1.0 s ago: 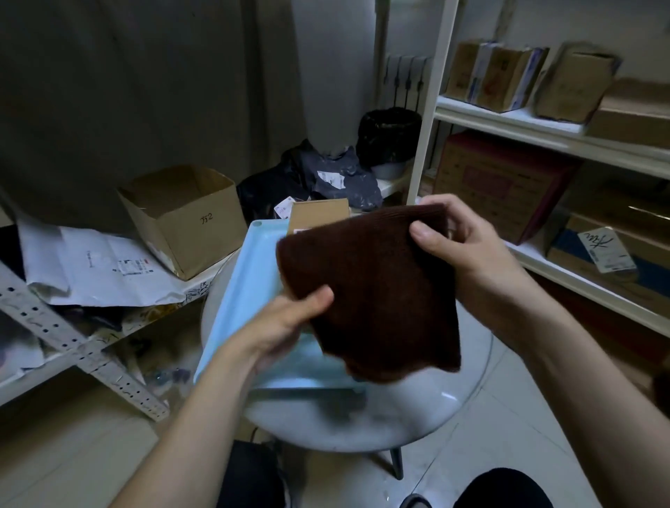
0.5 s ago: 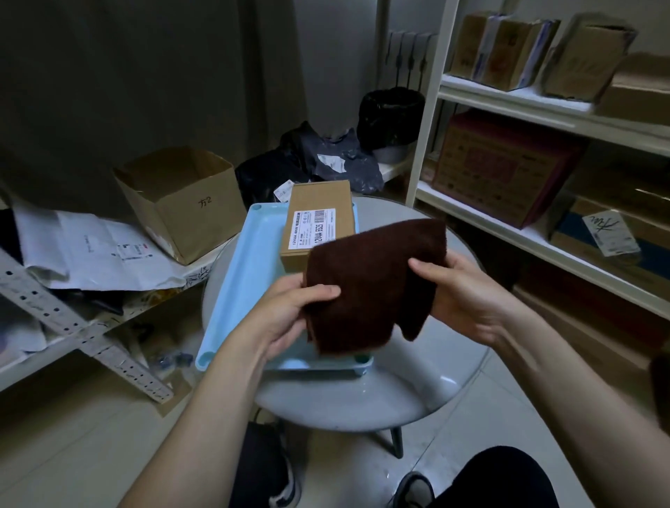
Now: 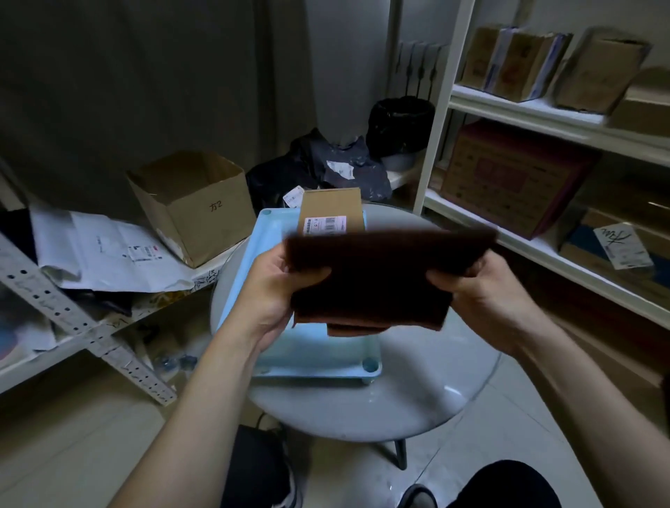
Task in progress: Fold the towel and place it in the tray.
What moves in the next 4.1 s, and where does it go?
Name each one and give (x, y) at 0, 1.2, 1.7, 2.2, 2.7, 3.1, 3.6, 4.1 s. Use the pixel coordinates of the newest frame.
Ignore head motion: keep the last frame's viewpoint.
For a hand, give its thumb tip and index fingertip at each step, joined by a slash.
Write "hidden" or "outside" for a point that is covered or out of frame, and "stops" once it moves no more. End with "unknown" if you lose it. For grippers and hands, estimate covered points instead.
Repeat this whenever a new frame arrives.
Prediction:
dark brown towel: (379, 280) (305, 340) stops
left hand: (331, 278)/(329, 251) (271, 331)/(261, 306) (283, 329)/(276, 312) (341, 366)/(332, 371) (345, 373)/(332, 374) (343, 365)/(332, 370) (344, 360)/(334, 365) (344, 356)/(334, 362)
right hand: (426, 276)/(420, 242) (345, 342)/(341, 332) (343, 341)/(339, 337) (348, 380)/(349, 370) (348, 389)/(348, 371) (351, 383)/(351, 365) (351, 379)/(350, 366) (353, 378)/(351, 367)

